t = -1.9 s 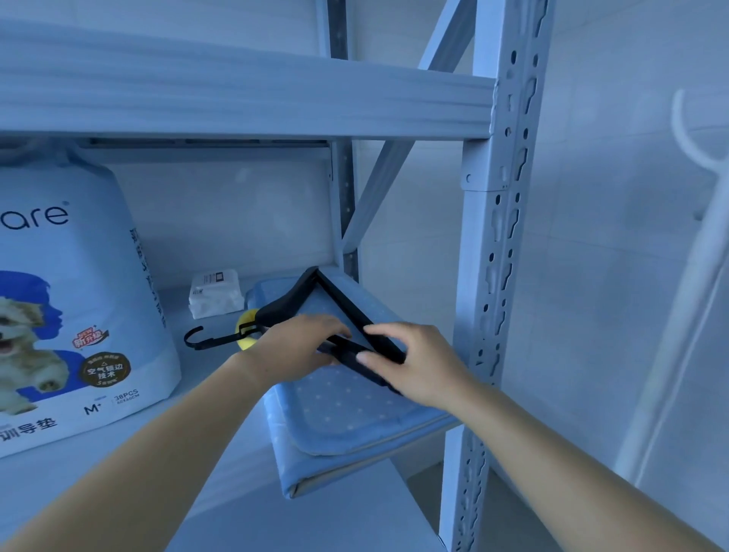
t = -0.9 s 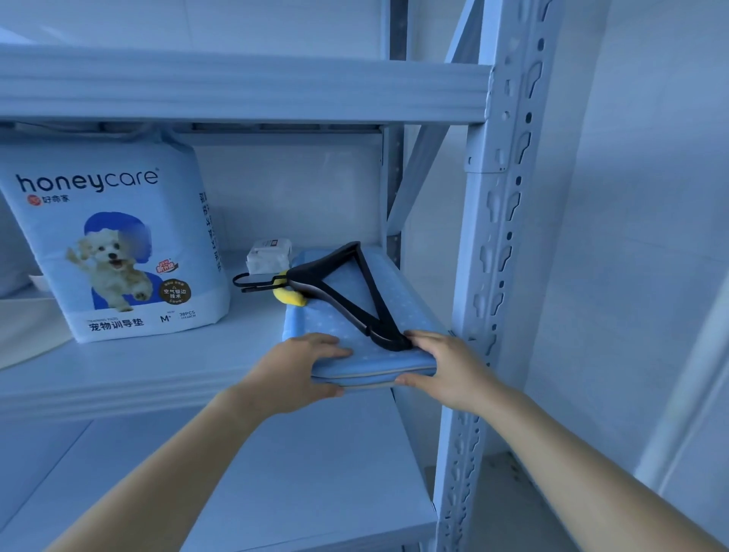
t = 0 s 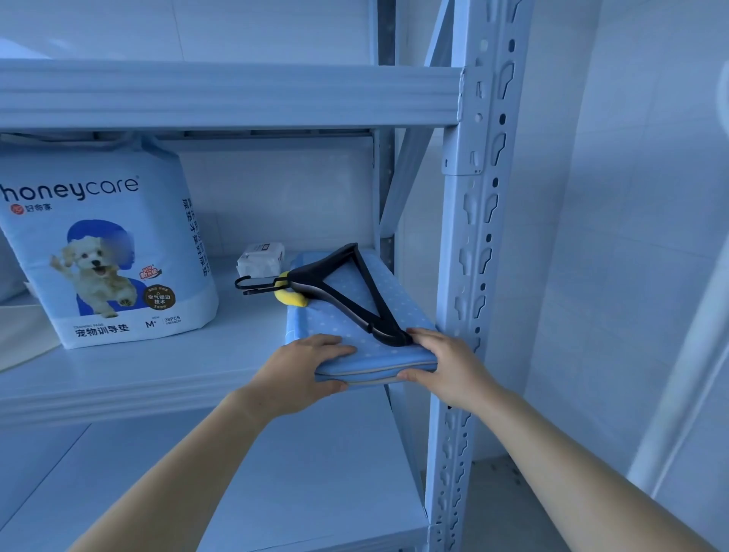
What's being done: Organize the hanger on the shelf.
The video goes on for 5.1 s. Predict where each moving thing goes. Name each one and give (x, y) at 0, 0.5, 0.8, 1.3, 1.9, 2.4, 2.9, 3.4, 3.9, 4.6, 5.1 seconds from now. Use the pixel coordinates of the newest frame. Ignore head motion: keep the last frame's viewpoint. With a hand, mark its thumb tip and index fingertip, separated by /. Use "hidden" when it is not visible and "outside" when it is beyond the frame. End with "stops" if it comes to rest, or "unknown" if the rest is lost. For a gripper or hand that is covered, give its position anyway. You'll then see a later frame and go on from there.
honeycare pet pad package: (108, 242) (108, 242) (108, 242) (108, 242) (108, 242) (25, 236) (55, 239) (66, 238) outside (102, 227) (142, 225)
left hand: (349, 379)/(359, 340) (349, 361)/(351, 331) (328, 337)/(328, 304) (200, 324)/(205, 297) (58, 322)/(58, 284) (69, 312)/(11, 261) (83, 306)/(25, 262) (82, 311)/(26, 251) outside (76, 289)/(21, 230) (111, 280)/(58, 227)
right hand: (396, 370)/(402, 328) (380, 352)/(397, 297) (354, 317)/(362, 283) (227, 311)/(230, 283) (134, 303)/(149, 265) (152, 304)/(164, 258) (156, 296)/(184, 248) (139, 305)/(161, 246) (63, 301)/(91, 245) (132, 285)/(163, 233) (164, 278)/(187, 235)

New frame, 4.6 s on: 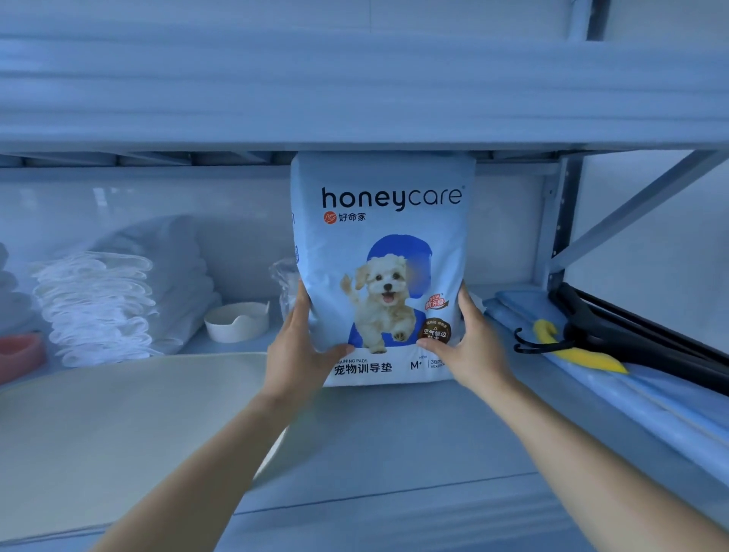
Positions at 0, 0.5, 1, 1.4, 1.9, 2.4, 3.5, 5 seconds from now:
honeycare pet pad package: (382, 267) (380, 264) (306, 274) (302, 282) (293, 284) stops
white wet wipe pack: (475, 300) (475, 300) (475, 300) (475, 300) (475, 300) (475, 300) (450, 296) (443, 291)
left hand: (356, 346)/(304, 272) (368, 332)/(322, 266) (282, 357)/(227, 283) (269, 367)/(208, 298) (328, 405)/(340, 333) (436, 312)/(453, 276) (452, 311)/(455, 290) (447, 318)/(446, 292)
right hand: (417, 341)/(452, 276) (422, 329)/(443, 276) (350, 350)/(378, 286) (347, 355)/(382, 292) (374, 363)/(392, 312) (461, 298)/(466, 274) (474, 316)/(458, 289) (484, 308)/(461, 299)

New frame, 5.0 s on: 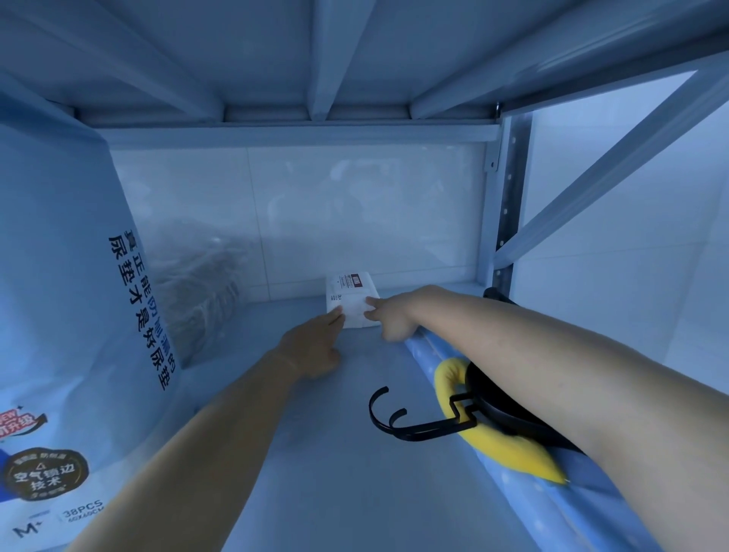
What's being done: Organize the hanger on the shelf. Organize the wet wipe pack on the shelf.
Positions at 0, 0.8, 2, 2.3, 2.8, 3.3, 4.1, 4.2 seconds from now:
left hand: (337, 347)/(341, 307) (311, 315)/(309, 294) unknown
right hand: (389, 329)/(365, 315) (341, 315)/(337, 292) unknown

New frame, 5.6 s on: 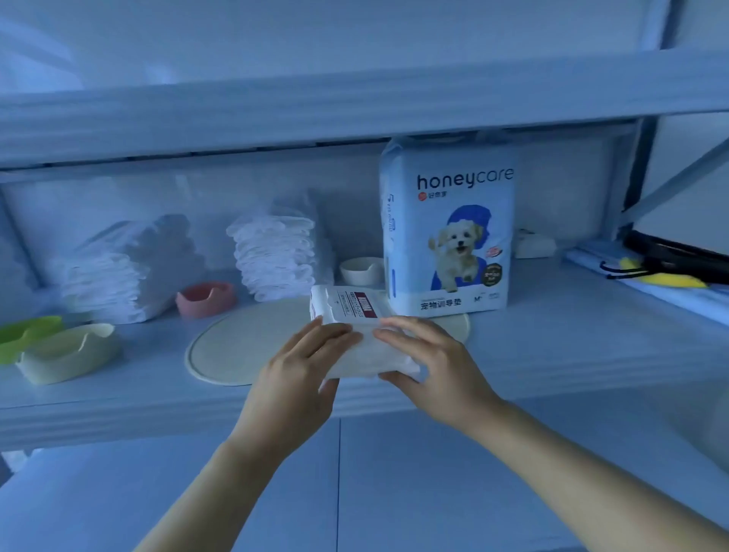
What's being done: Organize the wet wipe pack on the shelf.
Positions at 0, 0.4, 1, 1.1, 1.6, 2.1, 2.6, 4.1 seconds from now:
white wet wipe pack: (359, 328) (568, 330) (576, 303) (572, 297) (558, 284) (549, 242) (562, 213) (541, 225)
left hand: (330, 377)/(355, 337) (567, 371)/(580, 327) (591, 329)/(586, 288) (581, 320)/(580, 284) (555, 295)/(565, 272) (541, 251)/(553, 233) (556, 216)/(567, 203) (522, 253)/(539, 231)
right hand: (381, 373)/(374, 331) (612, 356)/(594, 327) (606, 329)/(596, 305) (598, 323)/(588, 296) (582, 297)/(571, 280) (567, 250)/(560, 236) (578, 219)/(573, 205) (559, 231)/(550, 220)

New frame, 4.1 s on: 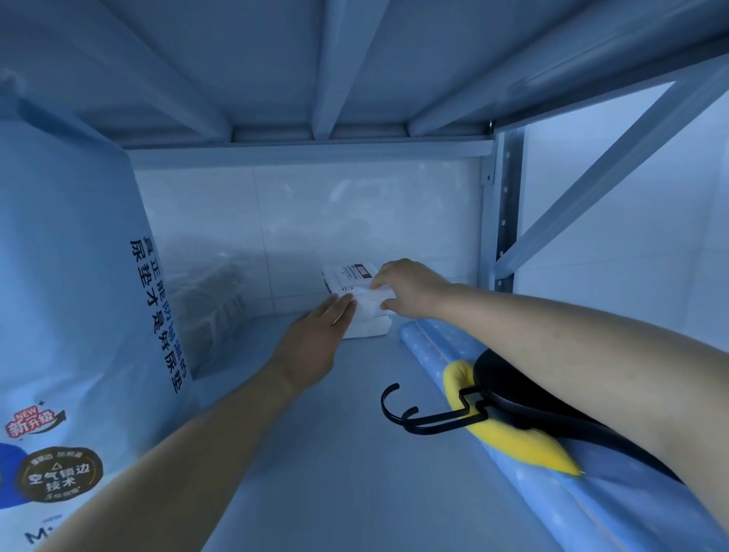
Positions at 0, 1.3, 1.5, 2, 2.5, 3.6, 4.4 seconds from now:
left hand: (317, 340)/(348, 301) (341, 337)/(350, 297) (336, 331)/(346, 294) (312, 337)/(316, 297) (274, 370)/(296, 308) (124, 433)/(149, 412) (293, 306)/(299, 277)
right hand: (379, 300)/(370, 281) (396, 321)/(384, 297) (393, 317)/(383, 295) (344, 311)/(338, 287) (303, 332)/(294, 316) (268, 381)/(272, 336) (335, 299)/(330, 276)

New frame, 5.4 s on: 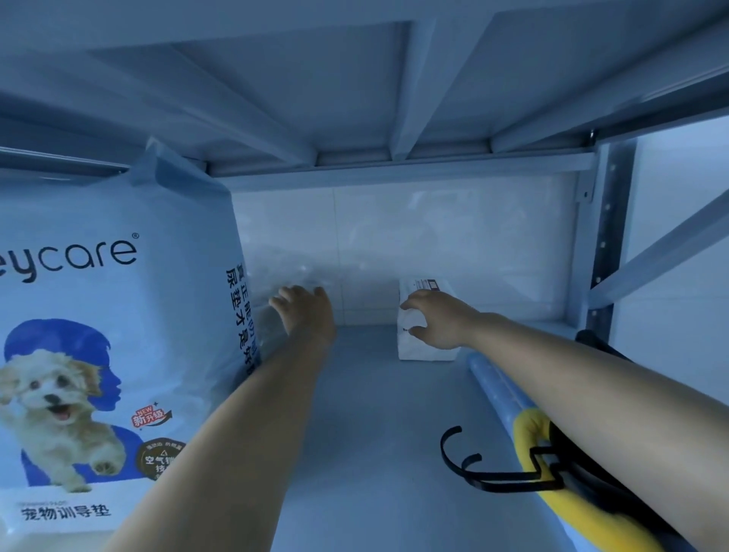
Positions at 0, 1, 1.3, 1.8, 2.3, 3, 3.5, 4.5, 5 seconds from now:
clear plastic bag: (285, 302) (285, 302) (292, 311) (287, 306) (283, 304) (283, 298) (298, 305) (302, 318) (335, 330)
left hand: (318, 318)/(309, 292) (343, 326)/(341, 293) (346, 336)/(342, 306) (330, 326)/(321, 291) (319, 318)/(311, 277) (311, 323)/(303, 297) (334, 314)/(343, 296) (319, 354)/(320, 291) (334, 356)/(354, 299)
right hand: (407, 325)/(401, 299) (416, 327)/(408, 299) (418, 330)/(407, 302) (420, 330)/(410, 309) (420, 333)/(408, 310) (421, 336)/(407, 308) (421, 335)/(406, 304) (327, 323)/(322, 298) (359, 330)/(358, 307)

